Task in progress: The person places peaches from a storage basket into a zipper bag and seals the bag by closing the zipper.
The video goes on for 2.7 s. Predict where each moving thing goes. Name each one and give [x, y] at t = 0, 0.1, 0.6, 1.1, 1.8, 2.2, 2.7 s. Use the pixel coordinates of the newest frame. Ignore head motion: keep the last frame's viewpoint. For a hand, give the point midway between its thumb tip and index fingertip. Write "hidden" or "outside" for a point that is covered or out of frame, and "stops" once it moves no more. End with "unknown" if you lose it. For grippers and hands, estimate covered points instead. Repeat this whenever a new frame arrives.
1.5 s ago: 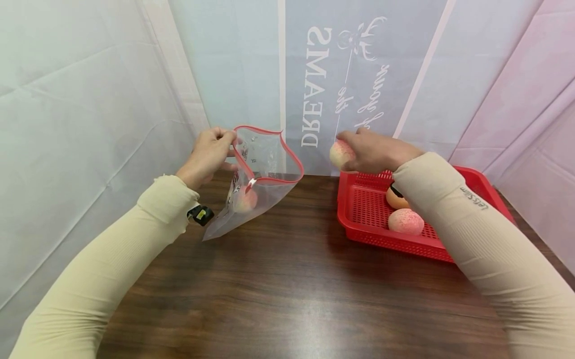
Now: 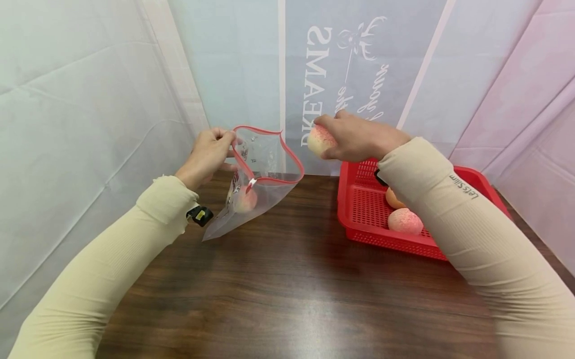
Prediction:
pink and cream peach: [321, 141] [319, 140] [309, 141] [300, 142] [286, 148] [282, 155] [255, 208]
right hand: [324, 137] [323, 137] [313, 139] [304, 138] [287, 145] [282, 153] [281, 147]

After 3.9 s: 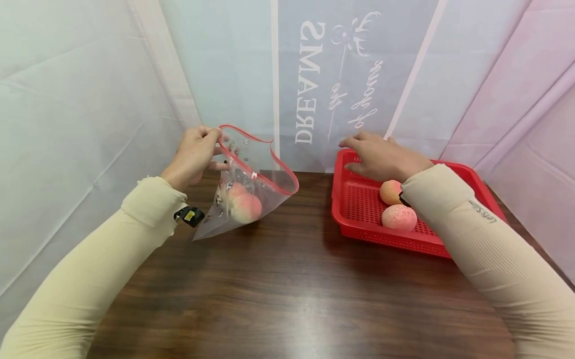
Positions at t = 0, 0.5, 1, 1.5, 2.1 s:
right hand: [348, 157] [360, 166] [373, 177] [378, 181] [381, 183]

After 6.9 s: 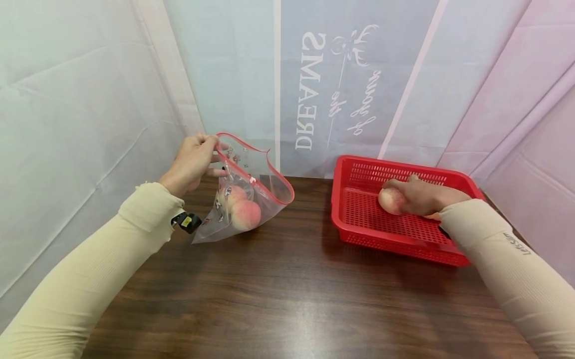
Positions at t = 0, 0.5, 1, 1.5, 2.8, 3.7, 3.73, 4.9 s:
pink and cream peach: [393, 200] [390, 197] [389, 189] [385, 183] [376, 173] [365, 168] [364, 168] [352, 161]
right hand: [392, 203] [389, 198] [388, 192] [386, 187] [380, 174] [370, 169] [370, 169] [358, 161]

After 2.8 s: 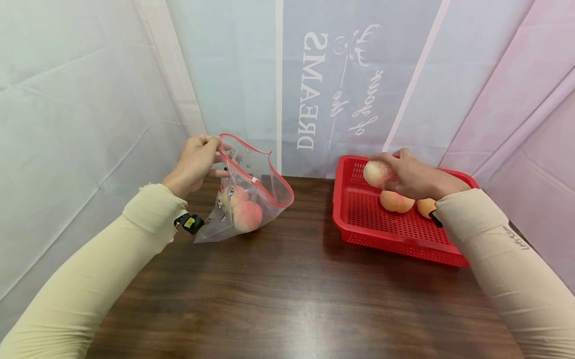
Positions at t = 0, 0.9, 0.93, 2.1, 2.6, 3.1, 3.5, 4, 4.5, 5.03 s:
pink and cream peach: [378, 174] [367, 169] [366, 169] [354, 162] [347, 160] [339, 159] [332, 157] [321, 158] [314, 158] [303, 163]
right hand: [382, 174] [372, 169] [372, 169] [360, 161] [354, 161] [345, 160] [337, 158] [326, 158] [319, 159] [307, 163]

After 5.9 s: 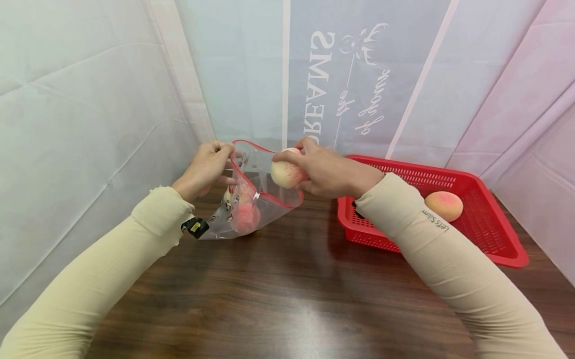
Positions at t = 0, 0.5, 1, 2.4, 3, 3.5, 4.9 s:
pink and cream peach: [287, 171] [277, 177] [266, 213] stops
right hand: [291, 173] [280, 182] [277, 173] [336, 176] [349, 179] [355, 180] [366, 184]

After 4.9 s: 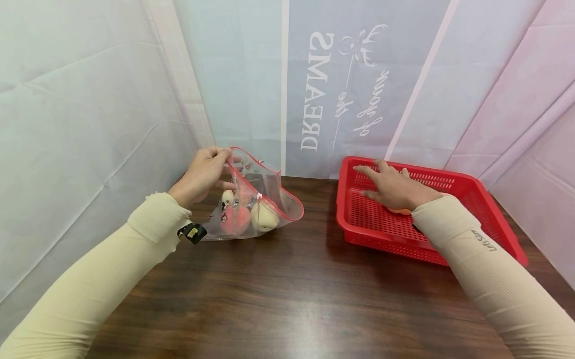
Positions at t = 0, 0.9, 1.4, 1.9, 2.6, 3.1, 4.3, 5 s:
right hand: [365, 185] [368, 184] [374, 183] [379, 182] [382, 183] [383, 188] [387, 195] [392, 200]

